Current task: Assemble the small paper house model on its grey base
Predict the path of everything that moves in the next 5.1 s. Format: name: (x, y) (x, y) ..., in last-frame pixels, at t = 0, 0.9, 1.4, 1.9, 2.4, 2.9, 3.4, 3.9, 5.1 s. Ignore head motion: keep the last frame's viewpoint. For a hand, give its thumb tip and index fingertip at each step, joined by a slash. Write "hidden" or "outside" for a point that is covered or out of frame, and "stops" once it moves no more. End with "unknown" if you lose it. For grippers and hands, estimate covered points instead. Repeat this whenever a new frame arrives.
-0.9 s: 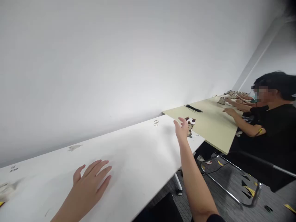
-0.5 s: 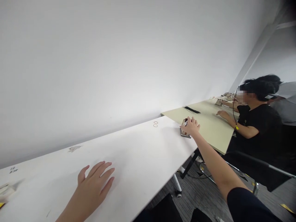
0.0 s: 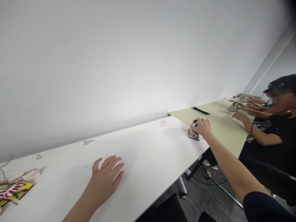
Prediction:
paper house model on grey base: (194, 129) (195, 131) (145, 139) (93, 149) (93, 153) (99, 156) (104, 156) (106, 158) (104, 158)
striped yellow awning piece with wires: (15, 192) (15, 192) (15, 192) (15, 192) (15, 192) (15, 192) (15, 192) (15, 192) (10, 176)
left hand: (118, 171)/(123, 167) (119, 170)/(123, 167) (119, 170)/(124, 158) (112, 159)/(103, 147) (97, 158)/(90, 150) (99, 162)/(99, 150) (105, 161)/(101, 147) (106, 166)/(99, 147) (6, 180)/outside
right hand: (192, 125)/(197, 120) (189, 128)/(200, 117) (139, 137)/(153, 117) (84, 157)/(102, 128) (114, 137)/(115, 135) (107, 152)/(113, 141) (112, 155)/(117, 139) (117, 161)/(116, 140) (115, 152)/(119, 131)

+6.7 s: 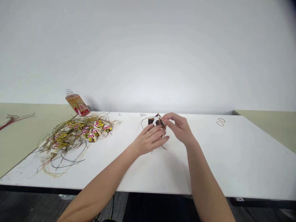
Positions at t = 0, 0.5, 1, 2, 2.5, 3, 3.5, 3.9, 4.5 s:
paper house model on grey base: (157, 126) (156, 128) (152, 126) (152, 127) (148, 124) (145, 121) (144, 118) (146, 118) (146, 121)
striped yellow awning piece with wires: (161, 126) (184, 128) (182, 124) (176, 125) (181, 129) (182, 129) (180, 133) (166, 127) (158, 130)
left hand: (160, 138)/(167, 139) (158, 136)/(150, 118) (154, 127)/(151, 126) (154, 125)/(151, 126) (150, 121)/(151, 123) (146, 118)/(146, 120) (150, 123)/(138, 116) (152, 126)/(139, 116) (152, 125)/(142, 121)
right hand: (165, 120)/(164, 123) (188, 107)/(187, 109) (184, 100)/(184, 104) (178, 103)/(177, 106) (183, 108)/(182, 111) (186, 109)/(186, 112) (176, 113)/(176, 116) (160, 126)/(159, 129) (154, 129)/(153, 131)

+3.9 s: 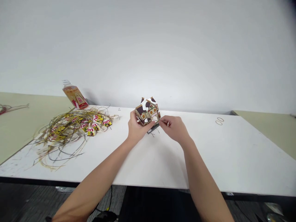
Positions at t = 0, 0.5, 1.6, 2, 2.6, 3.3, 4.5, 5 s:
paper house model on grey base: (148, 114) (148, 117) (139, 117) hidden hidden (146, 118) (147, 116) (147, 116)
striped yellow awning piece with wires: (168, 124) (159, 127) (151, 129) (149, 128) (157, 122) (152, 122) (157, 121) (157, 121)
left hand: (154, 122)/(141, 112) (153, 121)/(143, 117) (145, 117)/(136, 113) unknown
right hand: (161, 123)/(160, 126) (155, 125)/(154, 127) (158, 127)/(159, 118) (153, 128)/(153, 127) (157, 123)/(156, 124) (156, 120)/(156, 121) (158, 122)/(157, 114) (157, 122)/(159, 119)

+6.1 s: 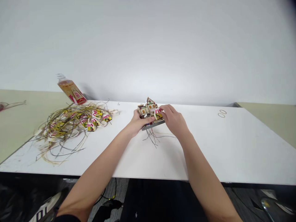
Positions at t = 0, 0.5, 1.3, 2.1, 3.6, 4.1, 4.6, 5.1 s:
striped yellow awning piece with wires: (158, 114) (156, 115) (155, 120) (155, 118) (154, 118) (155, 117) (155, 121) (154, 120)
left hand: (155, 117)/(144, 109) (156, 120)/(142, 108) (155, 118)/(145, 104) (155, 115)/(155, 117) (154, 114)/(155, 117) (156, 119)/(152, 113) (157, 125)/(152, 113) (156, 116)/(153, 113)
right hand: (161, 112)/(159, 110) (159, 112)/(159, 113) (154, 116)/(153, 114) (153, 114)/(153, 121) (152, 114)/(151, 117) (152, 114)/(150, 117) (150, 118)/(150, 122) (150, 116)/(151, 120)

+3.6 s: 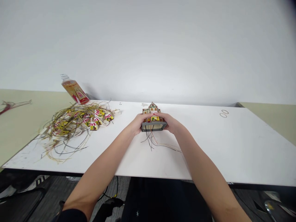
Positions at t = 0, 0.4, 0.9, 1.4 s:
left hand: (155, 113)/(157, 116) (158, 119)/(154, 113) (158, 125)/(153, 113) (157, 116)/(155, 113)

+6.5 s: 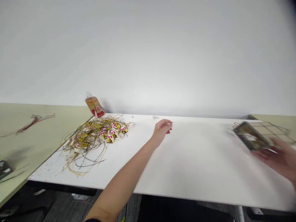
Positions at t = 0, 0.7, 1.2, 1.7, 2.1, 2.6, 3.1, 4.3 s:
paper house model on grey base: (260, 136) (176, 118) (168, 124) (168, 126) (167, 126) (168, 127) (171, 130) (177, 137)
left hand: (172, 125)/(171, 124) (179, 133)/(162, 113) (173, 129)/(162, 116) (165, 127)/(165, 118) (165, 127)/(167, 118) (166, 130)/(165, 118) (158, 121)/(153, 108) (160, 122)/(163, 119)
right hand: (258, 138)/(255, 136) (173, 129)/(181, 120) (170, 137)/(177, 123) (175, 131)/(177, 124) (175, 129)/(175, 127) (176, 129)/(175, 126) (179, 130)/(177, 126) (179, 131)/(178, 125)

